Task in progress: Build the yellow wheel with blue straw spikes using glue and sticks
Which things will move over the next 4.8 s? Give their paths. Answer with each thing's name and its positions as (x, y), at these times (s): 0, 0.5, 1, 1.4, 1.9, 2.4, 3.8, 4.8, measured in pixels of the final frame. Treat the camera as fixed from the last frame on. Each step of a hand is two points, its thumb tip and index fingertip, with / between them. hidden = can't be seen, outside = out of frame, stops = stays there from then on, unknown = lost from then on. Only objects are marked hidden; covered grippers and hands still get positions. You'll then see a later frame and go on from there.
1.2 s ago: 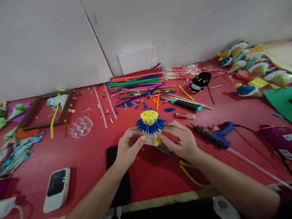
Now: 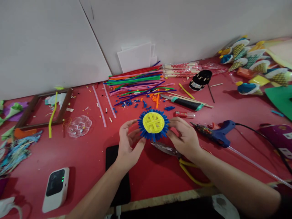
yellow wheel with blue spikes: (153, 125) (150, 136) (150, 136) (149, 136) (146, 137) (134, 130) (136, 127) (136, 127)
black smartphone: (118, 177) (118, 177) (118, 177) (118, 177) (118, 177) (118, 177) (118, 177) (103, 167)
left hand: (143, 138)/(135, 124) (152, 154)/(140, 126) (150, 149)/(142, 128) (149, 148)/(143, 129) (152, 149)/(142, 128) (141, 133)/(128, 124) (120, 143)/(116, 130) (88, 150)/(111, 149)
right hand: (166, 128)/(163, 130) (164, 130)/(158, 132) (163, 130)/(158, 133) (163, 130)/(158, 133) (162, 132)/(157, 134) (169, 123)/(162, 121) (229, 115)/(218, 110) (191, 117)/(188, 114)

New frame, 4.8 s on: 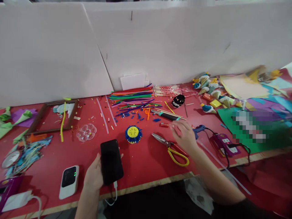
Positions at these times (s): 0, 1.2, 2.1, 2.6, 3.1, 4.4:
black smartphone: (112, 161) (112, 156) stops
short yellow pipe cleaner: (169, 108) (162, 116) (145, 158) (145, 152) (148, 153) (147, 152)
left hand: (101, 150)/(115, 150) (104, 145)/(112, 147) (141, 159)/(142, 157) (142, 155)/(144, 155) (123, 160)/(124, 158) (141, 157)/(143, 158)
right hand: (171, 128)/(169, 125) (163, 120)/(160, 120) (145, 161)/(144, 162) (149, 152)/(145, 154) (152, 153)/(149, 156) (151, 153)/(147, 154)

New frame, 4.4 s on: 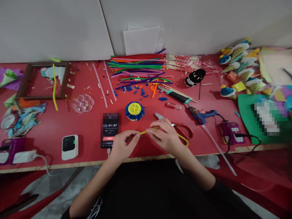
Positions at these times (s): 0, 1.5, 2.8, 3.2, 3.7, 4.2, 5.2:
left hand: (139, 135)/(141, 136) (138, 140)/(142, 140) (137, 142)/(141, 141) (136, 140)/(138, 140) (107, 135)/(106, 126) (108, 134)/(106, 125) (104, 132)/(101, 126)
right hand: (150, 132)/(146, 133) (143, 138)/(139, 140) (142, 140)/(139, 142) (142, 138)/(140, 140) (143, 136)/(141, 137) stops

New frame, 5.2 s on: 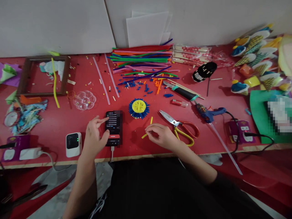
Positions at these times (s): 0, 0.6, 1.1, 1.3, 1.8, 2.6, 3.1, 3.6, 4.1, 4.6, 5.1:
left hand: (107, 130)/(104, 124) (108, 128)/(103, 121) (109, 132)/(109, 123) (110, 134)/(112, 124) (113, 140)/(117, 132) (141, 139)/(144, 141) (141, 140)/(143, 143) (125, 142)/(128, 139) (117, 146)/(118, 145) (143, 138)/(143, 138) (143, 140)/(145, 143)
right hand: (149, 133)/(146, 135) (148, 134)/(146, 135) (148, 134)/(146, 135) (148, 134)/(146, 135) (149, 135)/(146, 136) (148, 139)/(144, 136) (148, 140)/(146, 141) (148, 139)/(147, 143) (147, 138)/(145, 141) (147, 137)/(144, 137) (146, 138)/(144, 139)

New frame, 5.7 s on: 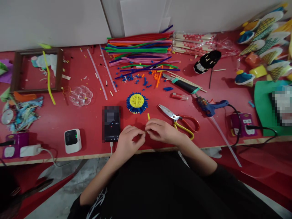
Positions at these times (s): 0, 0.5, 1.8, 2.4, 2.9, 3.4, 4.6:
short yellow pipe cleaner: (149, 122) (147, 127) (149, 124) (156, 117) (156, 124) (150, 128) (147, 139)
left hand: (143, 134)/(144, 137) (117, 128)/(118, 121) (141, 132)/(144, 131) (142, 131)/(144, 132) (152, 128)/(153, 127) (148, 130)/(149, 134) (147, 139)/(141, 143)
right hand: (148, 132)/(145, 134) (147, 130)/(145, 133) (150, 126)/(145, 124) (149, 128)/(147, 128) (158, 123)/(153, 127) (154, 130)/(151, 131) (152, 139)/(152, 139)

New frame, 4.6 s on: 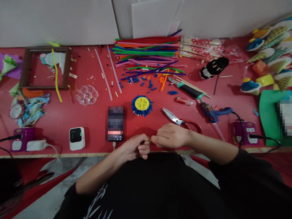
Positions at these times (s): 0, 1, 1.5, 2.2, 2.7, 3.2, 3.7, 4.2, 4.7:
short yellow pipe cleaner: (151, 141) (150, 132) (151, 134) (151, 125) (150, 115) (148, 105) (150, 108) stops
left hand: (150, 141)/(144, 144) (146, 134)/(149, 134) (146, 136)/(148, 138) (143, 132)/(145, 132) (147, 121)/(137, 107) (147, 110)/(143, 99) (148, 115)/(144, 99) (147, 113)/(145, 103) (145, 111)/(146, 108)
right hand: (155, 142)/(155, 142) (153, 134)/(153, 134) (155, 136)/(152, 138) (157, 122)/(157, 122) (157, 117)/(154, 119) (153, 107)/(149, 108) (154, 111)/(149, 112) (153, 111)/(149, 113) (154, 107)/(148, 112)

